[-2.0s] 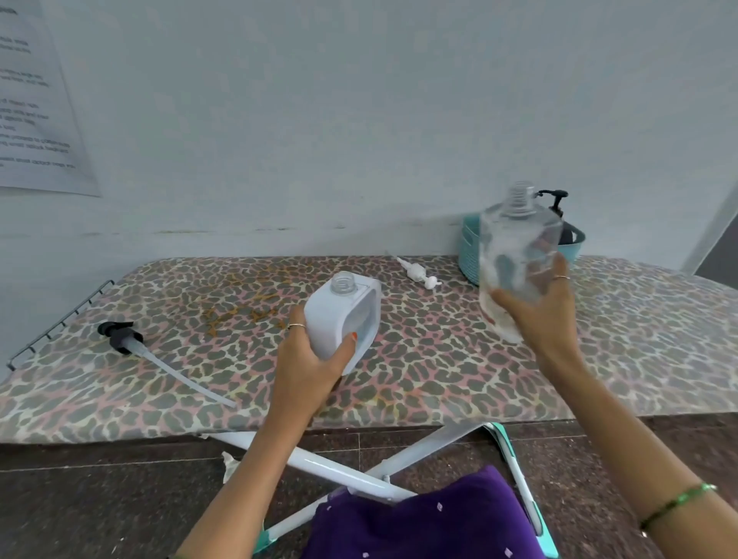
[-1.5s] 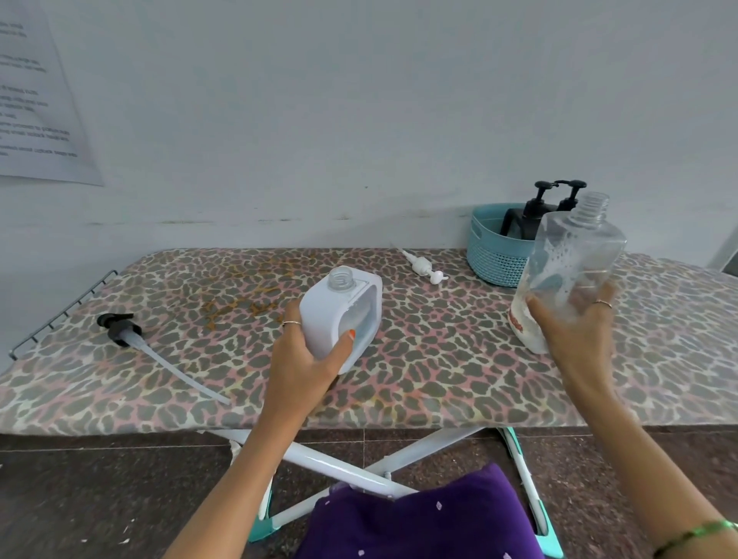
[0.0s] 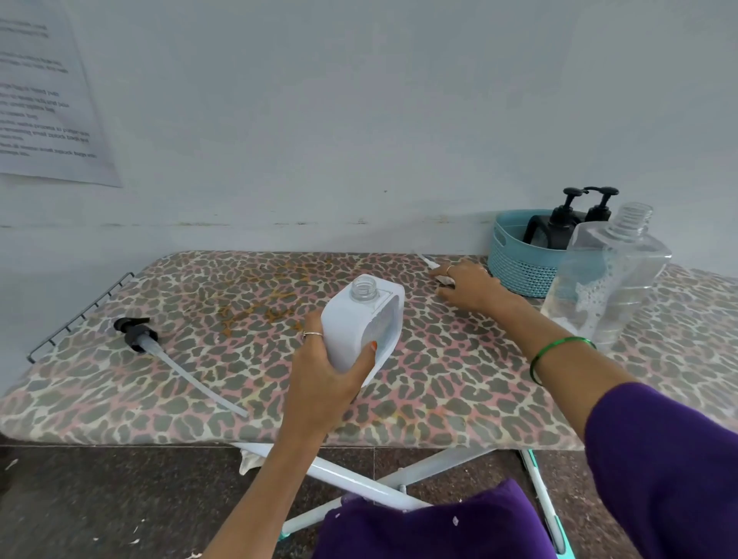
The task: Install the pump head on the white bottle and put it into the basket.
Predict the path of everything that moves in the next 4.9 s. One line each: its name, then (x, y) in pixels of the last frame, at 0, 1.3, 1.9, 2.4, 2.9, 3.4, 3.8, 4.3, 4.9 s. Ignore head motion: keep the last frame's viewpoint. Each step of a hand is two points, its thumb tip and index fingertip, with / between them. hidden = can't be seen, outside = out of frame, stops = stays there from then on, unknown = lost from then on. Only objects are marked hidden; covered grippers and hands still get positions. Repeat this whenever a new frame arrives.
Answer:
white pump head: (441, 274) (417, 204) (363, 268) stops
right hand: (441, 287)/(429, 270) (400, 206)/(400, 220) (344, 291)/(360, 279) (364, 291)/(346, 264) (347, 286)/(356, 264) (351, 293)/(371, 273) (367, 295)/(355, 264) (354, 290)/(357, 257) (347, 290)/(367, 274)

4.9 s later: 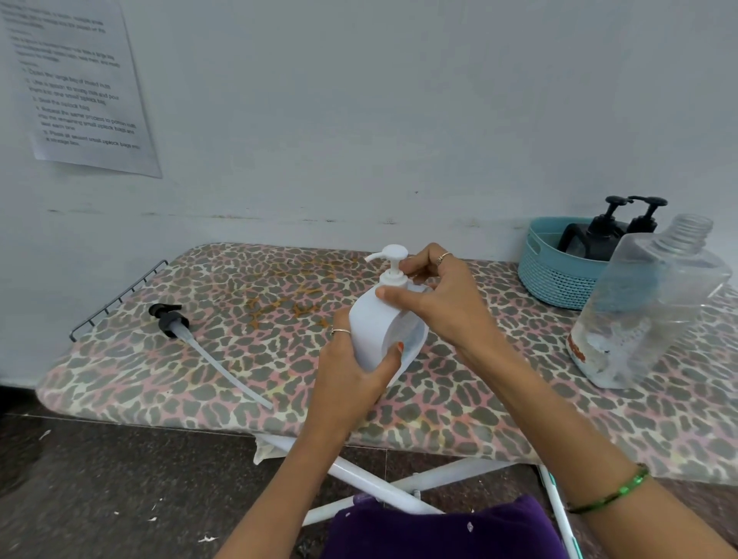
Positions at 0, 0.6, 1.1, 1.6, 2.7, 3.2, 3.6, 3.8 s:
white bottle: (387, 328) (389, 328) (387, 330) (415, 321) (573, 206) (570, 215) (571, 230) (566, 235)
white pump head: (393, 269) (396, 269) (393, 268) (422, 274) (580, 141) (582, 149) (589, 169) (587, 178)
left hand: (402, 341)/(369, 304) (402, 342)/(366, 305) (400, 341)/(368, 304) (408, 347)/(370, 305) (405, 348)/(392, 332) stops
right hand: (379, 289)/(400, 274) (387, 294)/(386, 263) (378, 288)/(377, 259) (418, 320)/(425, 277) (560, 163)/(589, 166) (561, 177)/(587, 176) (563, 202)/(588, 192) (565, 212)/(584, 206)

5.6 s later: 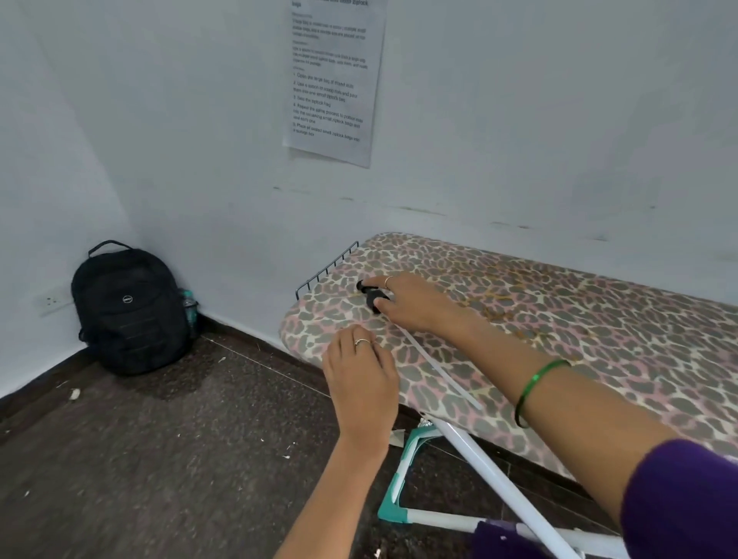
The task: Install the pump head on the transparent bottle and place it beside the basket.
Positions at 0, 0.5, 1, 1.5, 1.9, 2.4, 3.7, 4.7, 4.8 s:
black pump head with long tube: (377, 300) (405, 309) outside hidden hidden hidden outside outside outside
left hand: (371, 344)/(371, 340) (369, 345)/(367, 341) (533, 333)/(506, 304) outside outside outside outside outside/(733, 296) outside/(736, 292)
right hand: (375, 296)/(361, 279) (400, 323)/(403, 306) (707, 170)/outside unknown

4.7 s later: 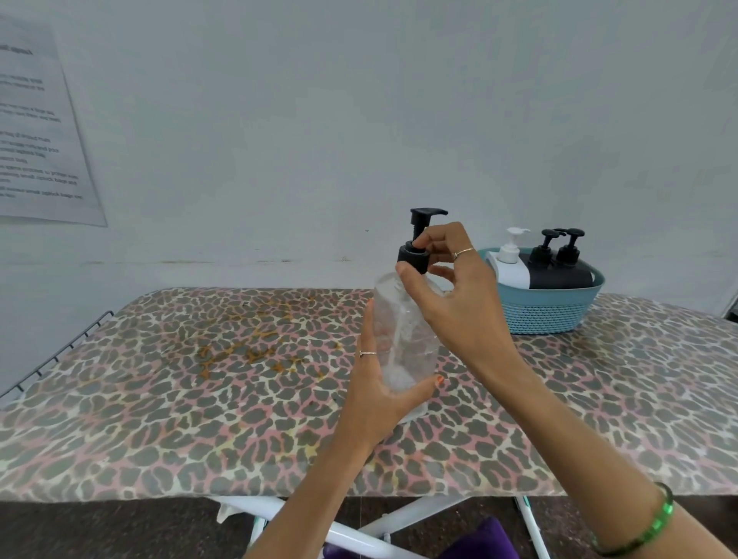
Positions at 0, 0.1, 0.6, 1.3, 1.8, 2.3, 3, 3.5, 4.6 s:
right hand: (400, 263)/(412, 244) (414, 264)/(413, 246) (411, 267)/(404, 245) (389, 260)/(417, 249) (395, 268)/(419, 249) (396, 272)/(414, 248) (389, 270)/(413, 247) (393, 275)/(413, 250) (401, 273)/(408, 234)

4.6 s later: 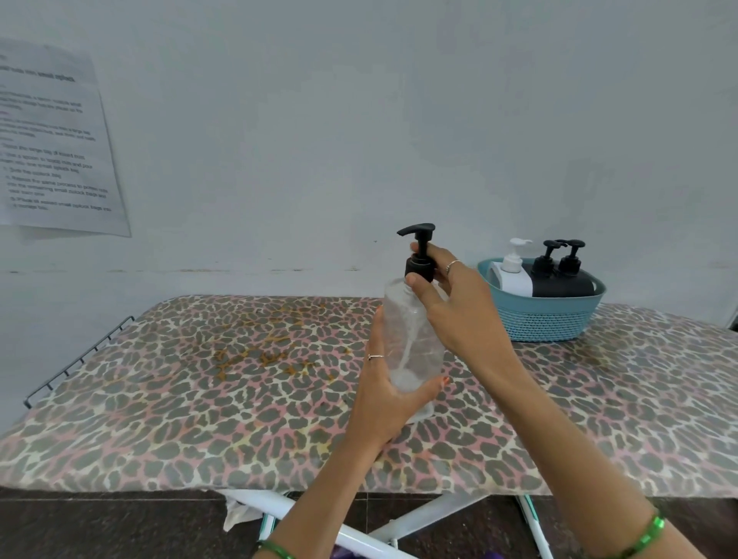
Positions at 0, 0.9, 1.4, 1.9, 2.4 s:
large transparent bottle: (413, 347) (633, 314) (641, 276) (621, 277) (617, 278)
black pump head with long tube: (421, 263) (686, 226) (666, 209) (644, 216) (633, 215)
left hand: (448, 375)/(384, 303) (465, 383)/(431, 346) (464, 384)/(434, 356) (470, 384)/(437, 357) (472, 382)/(440, 355)
right hand: (406, 273)/(412, 237) (603, 308)/(651, 295) (619, 270)/(659, 259) (603, 272)/(638, 261) (601, 304)/(638, 274)

